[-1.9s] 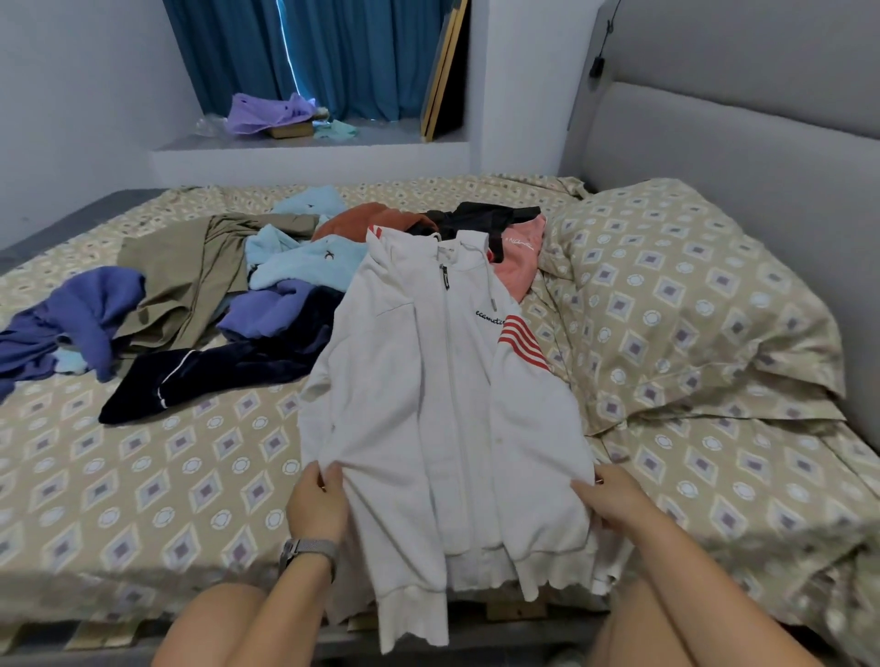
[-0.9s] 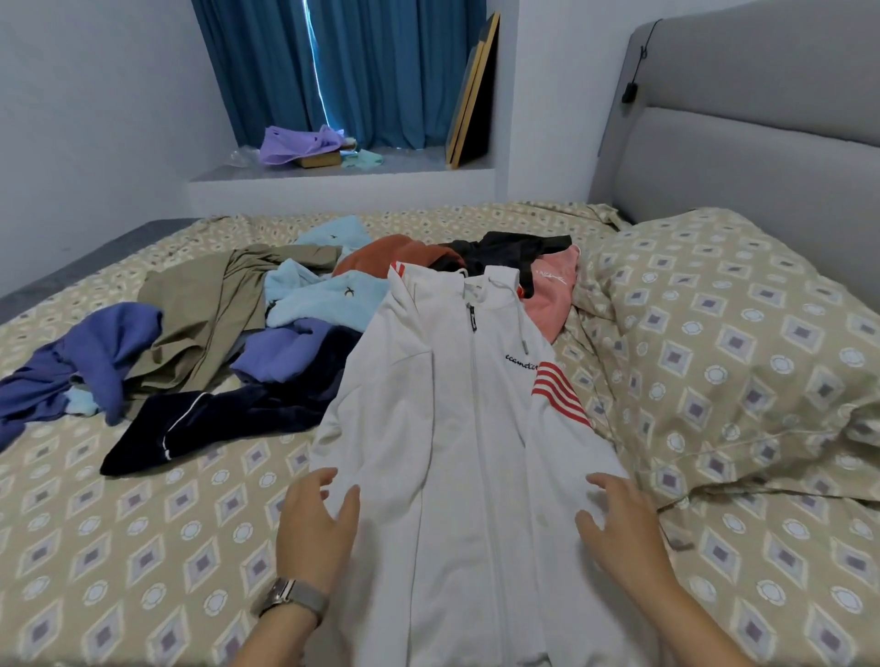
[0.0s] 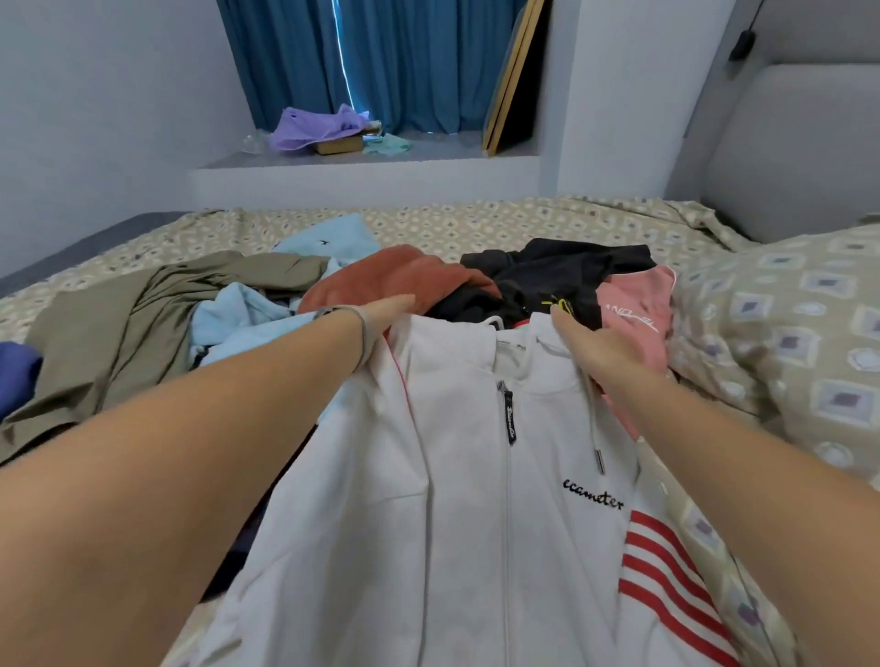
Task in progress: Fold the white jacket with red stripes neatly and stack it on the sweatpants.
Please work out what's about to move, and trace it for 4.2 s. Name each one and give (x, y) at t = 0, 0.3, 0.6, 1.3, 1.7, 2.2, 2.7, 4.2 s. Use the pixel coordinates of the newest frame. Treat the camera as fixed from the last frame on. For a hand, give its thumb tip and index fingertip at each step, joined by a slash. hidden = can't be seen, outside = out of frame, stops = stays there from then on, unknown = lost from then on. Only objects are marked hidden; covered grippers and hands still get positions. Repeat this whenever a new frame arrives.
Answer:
white jacket with red stripes: (481, 536) (468, 529) (481, 570) (483, 616) outside outside outside outside
left hand: (428, 298)/(401, 325) (403, 287)/(409, 276) (348, 400)/(373, 413) (422, 402)/(409, 380) (317, 661)/(387, 645) outside/(396, 578) (385, 528)/(353, 505) outside
right hand: (548, 306)/(569, 341) (557, 283)/(553, 283) (632, 420)/(599, 423) (590, 371)/(605, 313) outside/(620, 660) (553, 648)/(558, 598) (554, 556)/(566, 502) outside

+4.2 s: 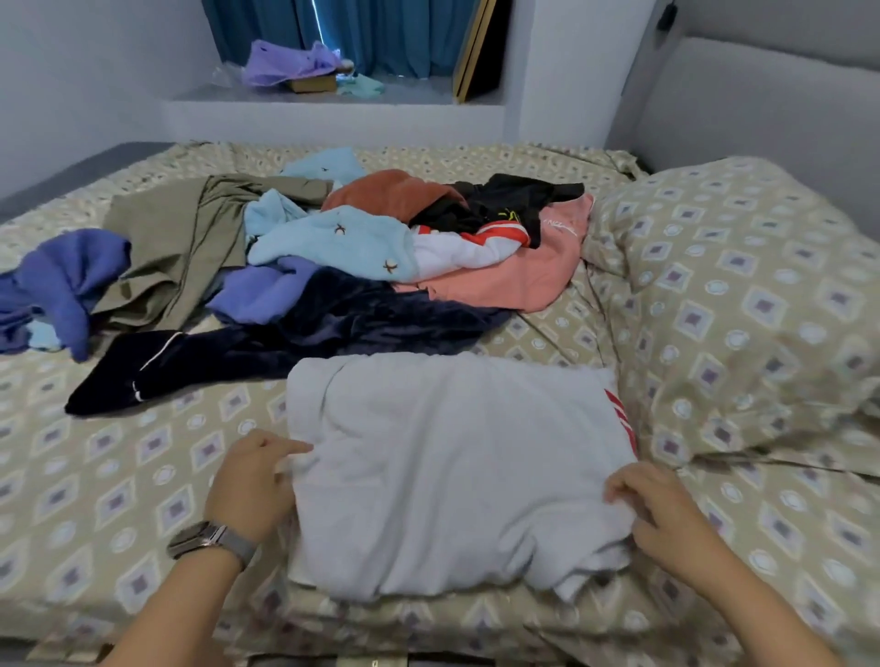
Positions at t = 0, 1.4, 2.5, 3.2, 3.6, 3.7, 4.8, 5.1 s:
white jacket with red stripes: (461, 474) (457, 478) (458, 483) (449, 486) (442, 482) (446, 485) (459, 483) (458, 486)
left hand: (291, 471)/(314, 452) (303, 469)/(295, 494) (337, 517)/(340, 527) (272, 504)/(266, 535) (249, 502)/(258, 538) (265, 490)/(274, 541) (358, 480)/(355, 468) (409, 444)/(408, 398)
right hand: (643, 522)/(605, 497) (624, 503)/(633, 524) (596, 525)/(610, 548) (603, 547)/(623, 573) (587, 529)/(596, 577) (596, 540)/(607, 571) (614, 521)/(602, 484) (504, 432)/(506, 390)

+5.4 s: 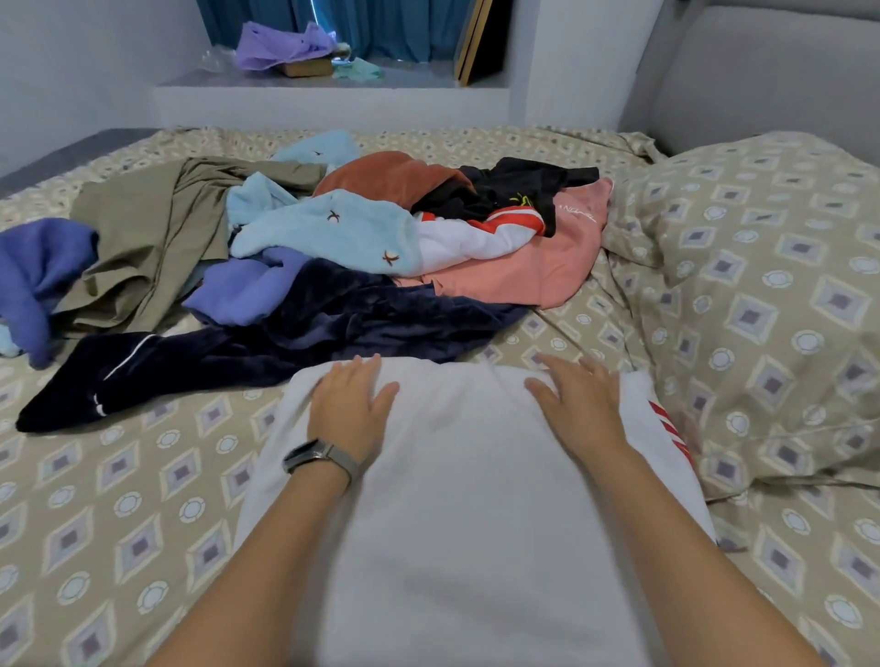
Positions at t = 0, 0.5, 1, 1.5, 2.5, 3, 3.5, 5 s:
left hand: (390, 383)/(376, 364) (362, 363)/(360, 375) (439, 396)/(412, 354) (477, 448)/(458, 389) (292, 369)/(281, 399) (303, 468)/(266, 519) (244, 550)/(235, 581) (491, 665)/(524, 594)
right hand: (536, 376)/(539, 357) (560, 355)/(557, 363) (611, 367)/(608, 363) (653, 365)/(656, 377) (587, 403)/(586, 379) (662, 477)/(673, 455) (699, 582)/(707, 600) (634, 517)/(632, 523)

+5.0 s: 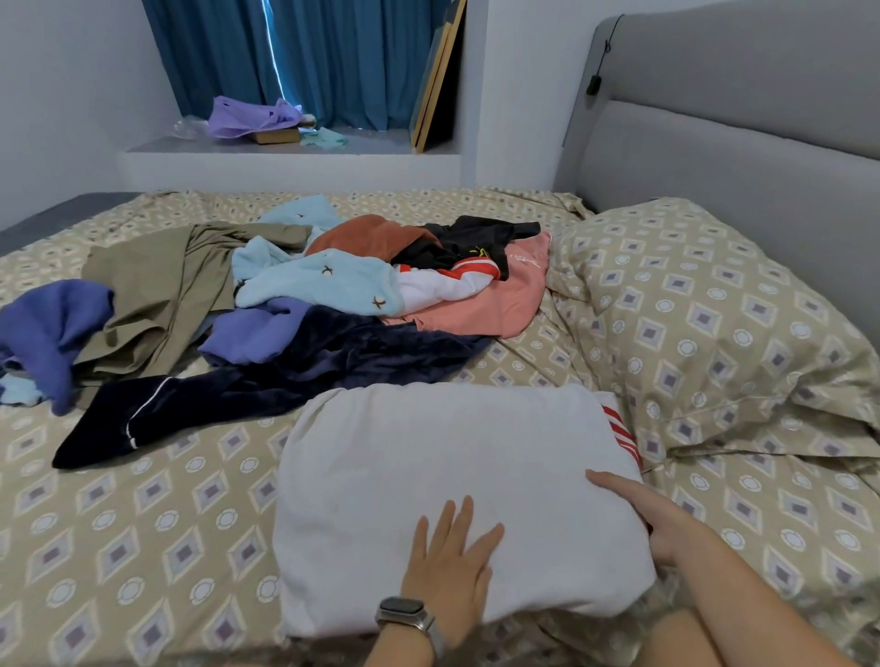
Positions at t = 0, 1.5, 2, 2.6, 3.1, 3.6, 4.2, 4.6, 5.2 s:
white jacket with red stripes: (461, 495) (356, 466) (350, 483) (361, 491) (361, 492) (361, 498) (355, 489) (356, 499) (349, 477)
left hand: (487, 607)/(507, 555) (319, 493)/(292, 489) (304, 500)/(329, 494) (310, 469)/(316, 461) (306, 508)/(272, 514) (283, 517)/(263, 560) (259, 473)/(265, 493) (274, 476)/(244, 483) (410, 581)/(410, 471)
right hand: (580, 479)/(582, 491) (355, 548)/(374, 490) (396, 513)/(370, 495) (337, 386)/(297, 375) (285, 413)/(307, 400) (268, 417)/(316, 397) (274, 392)/(262, 386) (312, 381)/(316, 360) (468, 508)/(464, 521)

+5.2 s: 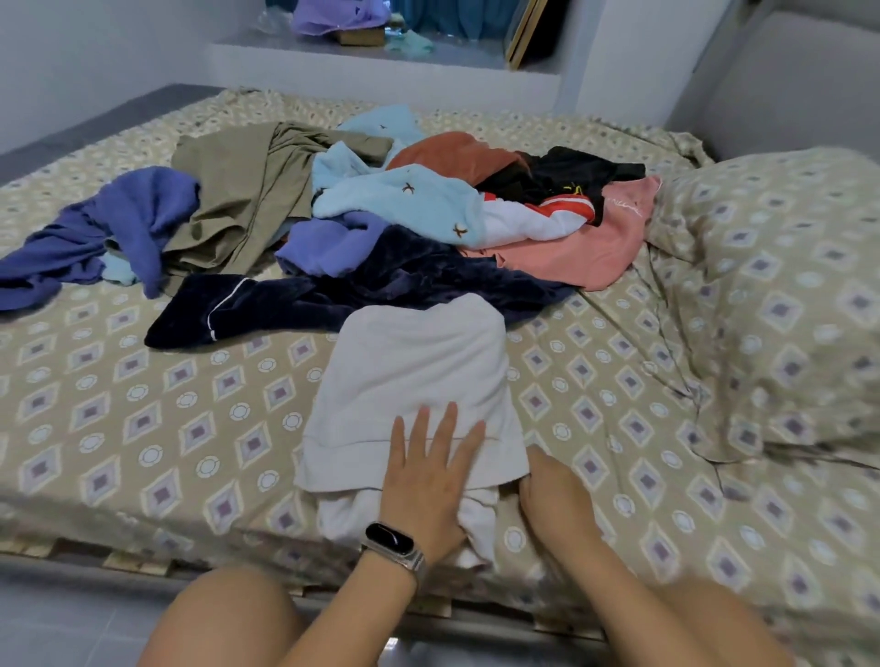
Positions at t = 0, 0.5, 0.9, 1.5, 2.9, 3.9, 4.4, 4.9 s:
white jacket with red stripes: (413, 406) (433, 414) (434, 411) (435, 416) outside outside outside outside
left hand: (463, 516)/(478, 412) (473, 536)/(483, 457) (461, 551)/(481, 481) (392, 372)/(368, 403) outside outside outside outside
right hand: (529, 459)/(521, 471) (507, 533)/(503, 528) (490, 551)/(491, 580) (434, 445)/(470, 395) outside outside outside outside

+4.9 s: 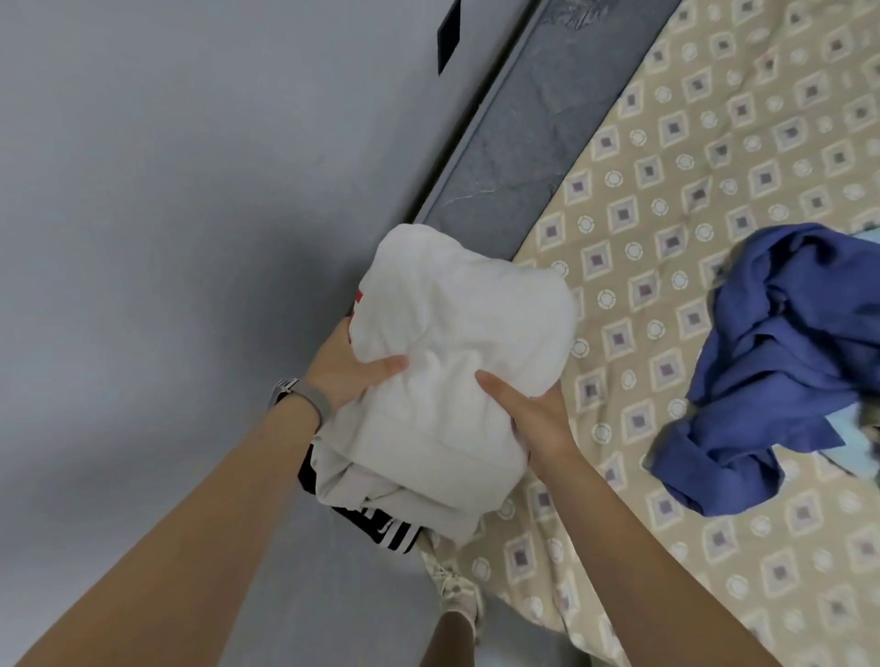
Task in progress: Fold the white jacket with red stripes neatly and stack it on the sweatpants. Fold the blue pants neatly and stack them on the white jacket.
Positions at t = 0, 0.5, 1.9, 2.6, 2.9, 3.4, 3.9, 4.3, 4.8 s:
white jacket with red stripes: (447, 378) (483, 383) outside outside hidden hidden hidden hidden hidden
blue pants: (777, 351) (777, 351) outside hidden hidden hidden hidden hidden hidden
left hand: (416, 360)/(376, 322) (470, 387)/(445, 308) outside unknown
right hand: (475, 374)/(508, 350) (489, 382)/(522, 326) outside unknown

